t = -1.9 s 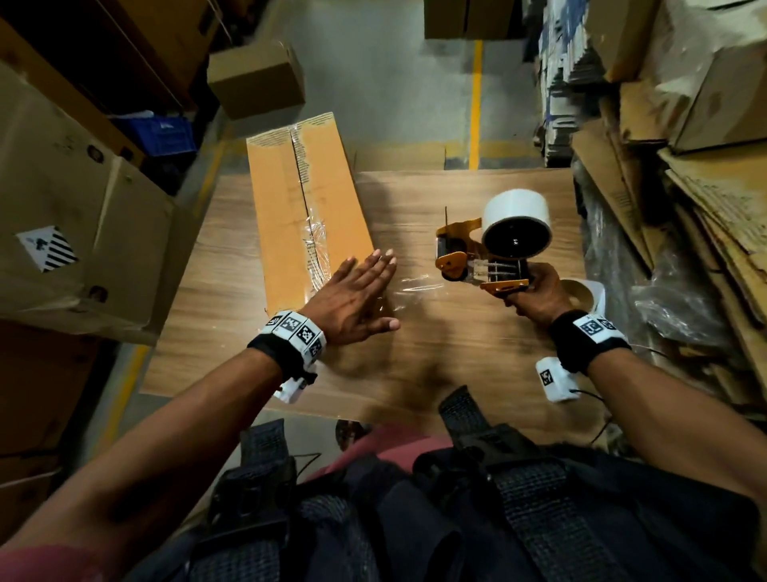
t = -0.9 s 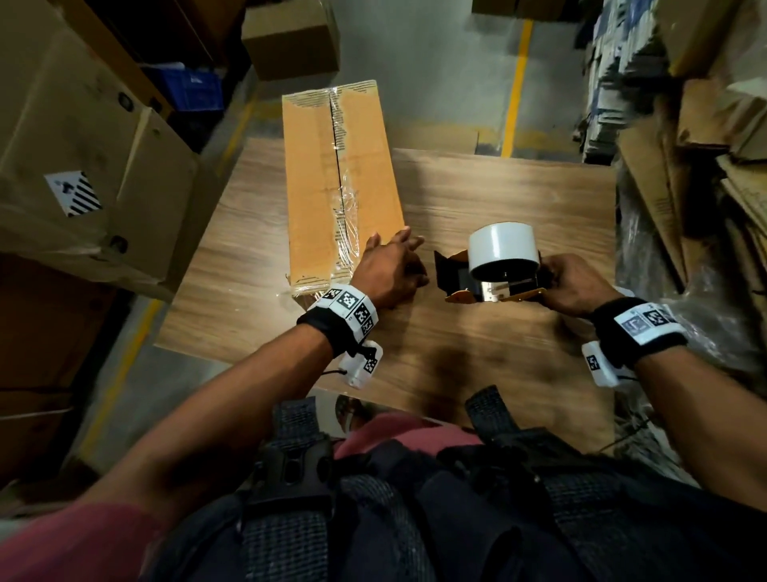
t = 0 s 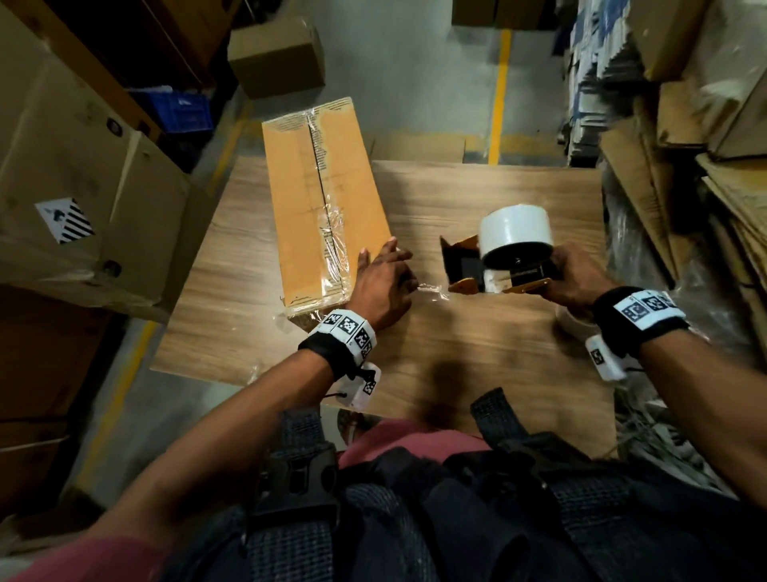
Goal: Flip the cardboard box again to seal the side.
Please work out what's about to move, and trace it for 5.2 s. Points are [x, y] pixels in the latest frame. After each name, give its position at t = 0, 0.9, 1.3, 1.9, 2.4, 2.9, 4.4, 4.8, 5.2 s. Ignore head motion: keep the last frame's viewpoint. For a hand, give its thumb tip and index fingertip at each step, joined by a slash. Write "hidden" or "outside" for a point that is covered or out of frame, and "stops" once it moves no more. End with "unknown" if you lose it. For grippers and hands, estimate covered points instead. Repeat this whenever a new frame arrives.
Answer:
long orange-brown cardboard box: [326, 206] [306, 201] [317, 195] [320, 193] [318, 189] [317, 198] [310, 226] [305, 224] [291, 221]
orange and black tape dispenser: [506, 260] [481, 278] [466, 289] [471, 277] [479, 287] stops
left hand: [410, 284]/[416, 284] [395, 275]/[394, 273] [387, 266]/[390, 245] [388, 275]/[387, 269] [385, 271]/[386, 260] [377, 272]/[381, 245] [346, 287]/[371, 259] [341, 278]/[360, 256] [269, 292]/[280, 272]
right hand: [526, 292]/[533, 286] [511, 313]/[524, 305] [492, 326]/[499, 317] [438, 298]/[452, 260] [405, 282]/[405, 281] [390, 279]/[394, 294] [380, 282]/[393, 268] [352, 294]/[409, 251] [333, 310]/[351, 261]

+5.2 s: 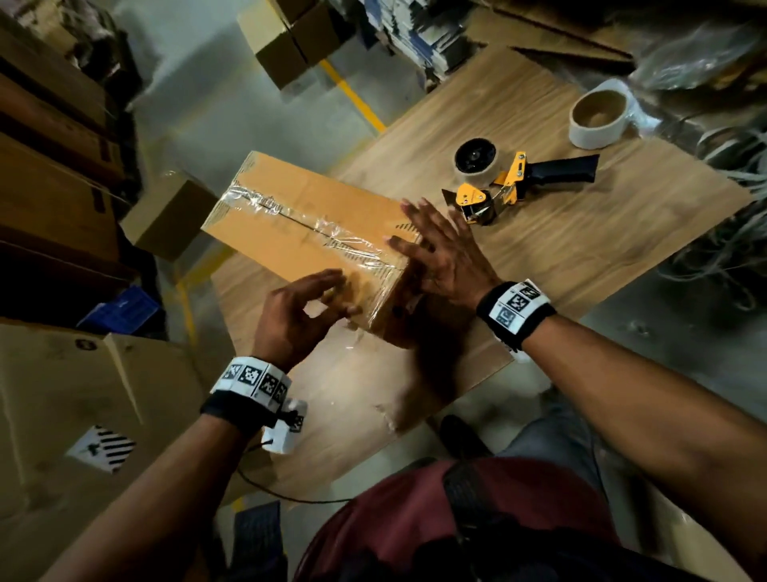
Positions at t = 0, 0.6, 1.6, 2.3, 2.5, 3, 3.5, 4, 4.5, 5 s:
long orange-brown cardboard box: [318, 236] [310, 238] [303, 236] [308, 231] [307, 230] [322, 216] [321, 213] [306, 240] [280, 251] [258, 294]
left hand: [351, 310]/[345, 287] [363, 346]/[365, 344] [384, 335]/[377, 339] [359, 333]/[359, 342] [373, 318]/[346, 313] [365, 307]/[343, 304] [375, 297]/[371, 289] [315, 352]/[320, 337] [331, 264]/[302, 263] [301, 372]/[262, 338]
right hand: [410, 293]/[393, 230] [384, 322]/[369, 287] [394, 304]/[373, 289] [387, 318]/[375, 277] [397, 288]/[378, 252] [415, 261]/[414, 208] [445, 226]/[435, 219] [414, 296]/[397, 253] [346, 238]/[342, 226] [294, 262]/[279, 230]

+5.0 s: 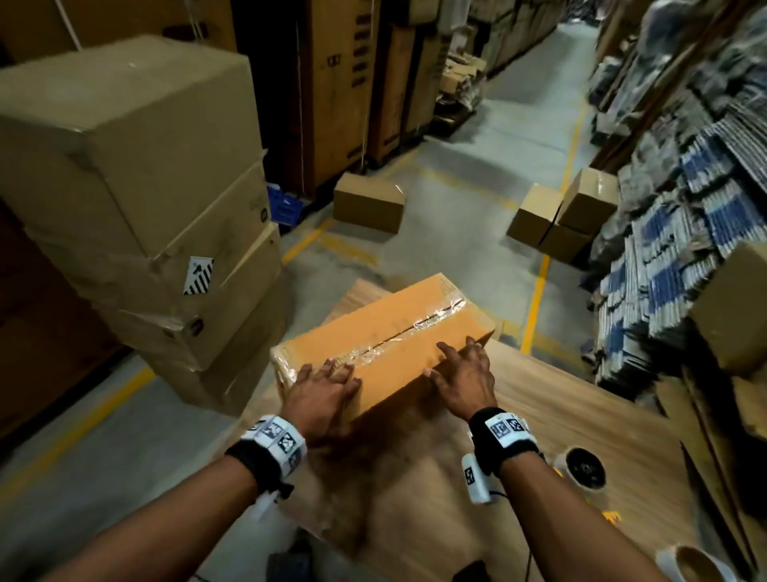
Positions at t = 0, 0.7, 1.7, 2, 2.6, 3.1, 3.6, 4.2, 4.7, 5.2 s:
long orange-brown cardboard box: [383, 346] [380, 368] [455, 372] [460, 377] [457, 371] stops
orange and black tape dispenser: [593, 494] [593, 494] [577, 499] [576, 498] [514, 444] [498, 434] [508, 445] [486, 453] [478, 461] [485, 463]
left hand: [348, 423]/[357, 372] [367, 389]/[375, 361] [519, 494]/[502, 424] [499, 493]/[504, 423] [477, 422]/[475, 415] [462, 429]/[450, 426] [434, 449]/[429, 445] [367, 516]/[373, 460] [355, 463]/[360, 478] [409, 484]/[425, 537]
right hand: [428, 368]/[442, 341] [414, 446]/[438, 451] [594, 547]/[612, 553] [584, 559]/[582, 548] [524, 510]/[528, 498] [504, 498]/[503, 484] [520, 505]/[521, 500] [494, 521]/[507, 492] [493, 526]/[493, 491] [492, 527]/[494, 489]

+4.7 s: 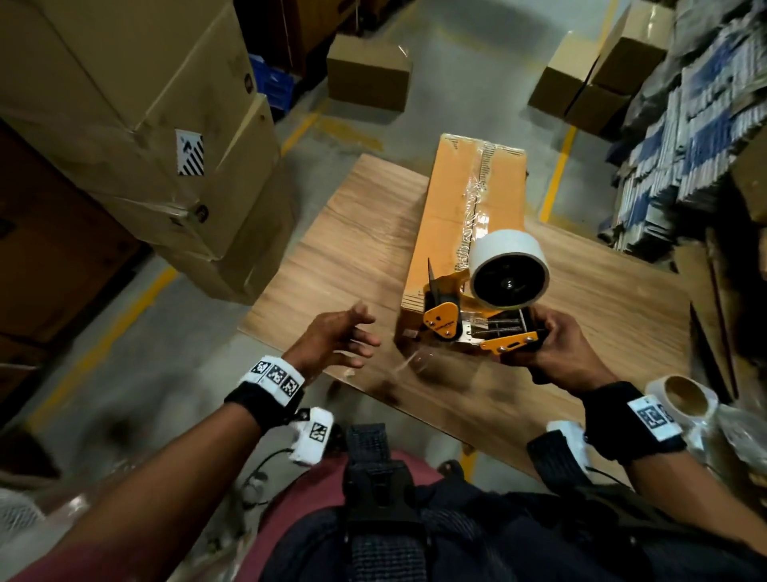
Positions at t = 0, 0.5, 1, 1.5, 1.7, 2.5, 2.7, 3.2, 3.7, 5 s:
orange and black tape dispenser: [489, 308] [495, 309] [507, 307] [487, 297] [483, 291] [472, 301] [474, 302] [475, 304] [483, 301] [585, 344]
left hand: [371, 309]/[377, 328] [423, 327]/[438, 372] [415, 310]/[400, 322] [406, 303]/[398, 303] [403, 294]/[397, 293] [394, 299]/[389, 307] [389, 302]/[392, 313] [388, 312]/[374, 323] [415, 344]/[418, 295] [480, 356]/[481, 304]
right hand: [501, 354]/[502, 327] [500, 355]/[504, 325] [510, 350]/[516, 324] [504, 343]/[529, 328] [500, 341]/[532, 327] [494, 341]/[523, 324] [494, 340]/[520, 325] [485, 341]/[494, 313] [517, 338]/[510, 320] [607, 379]/[605, 365]

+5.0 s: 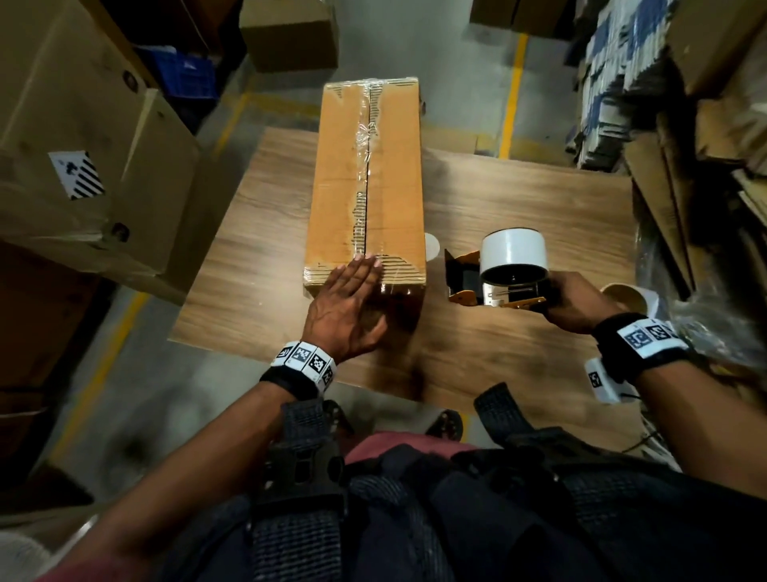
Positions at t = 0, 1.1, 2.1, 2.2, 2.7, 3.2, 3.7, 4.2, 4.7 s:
long orange-brown cardboard box: [367, 190] [390, 185] [389, 196] [392, 196] [387, 200] [377, 191] [376, 190] [378, 185] [382, 178]
orange and black tape dispenser: [503, 276] [509, 285] [509, 293] stops
left hand: [384, 315]/[375, 261] [410, 319]/[395, 258] [395, 294]/[398, 273] [391, 294]/[398, 273] [378, 288]/[403, 270] [328, 284]/[364, 256] [338, 290]/[364, 256] [342, 289]/[363, 261] [349, 284]/[356, 245]
right hand: [526, 307]/[523, 294] [511, 322]/[516, 333] [412, 299]/[453, 281] [398, 302]/[441, 284] [448, 271]/[460, 267] [387, 269]/[418, 236] [352, 277]/[409, 240] [373, 274]/[407, 242] [396, 274]/[423, 244]

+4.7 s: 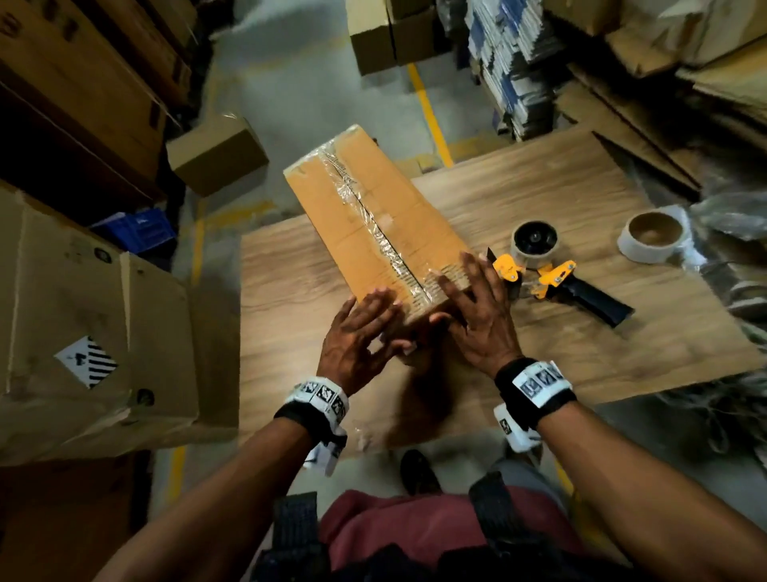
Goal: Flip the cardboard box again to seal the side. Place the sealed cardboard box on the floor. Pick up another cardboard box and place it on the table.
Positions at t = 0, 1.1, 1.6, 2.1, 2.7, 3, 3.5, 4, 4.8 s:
long orange-brown cardboard box: [379, 226] outside outside outside hidden hidden hidden hidden hidden
pale worn cardboard box: hidden hidden hidden hidden outside outside outside [439, 112] [366, 277]
left hand: [401, 336]/[390, 296] outside outside outside outside outside outside [335, 198]/[331, 176] [350, 328]/[289, 332]
right hand: [442, 304]/[451, 265] outside outside outside outside outside outside [534, 88]/[542, 77] [575, 305]/[596, 273]

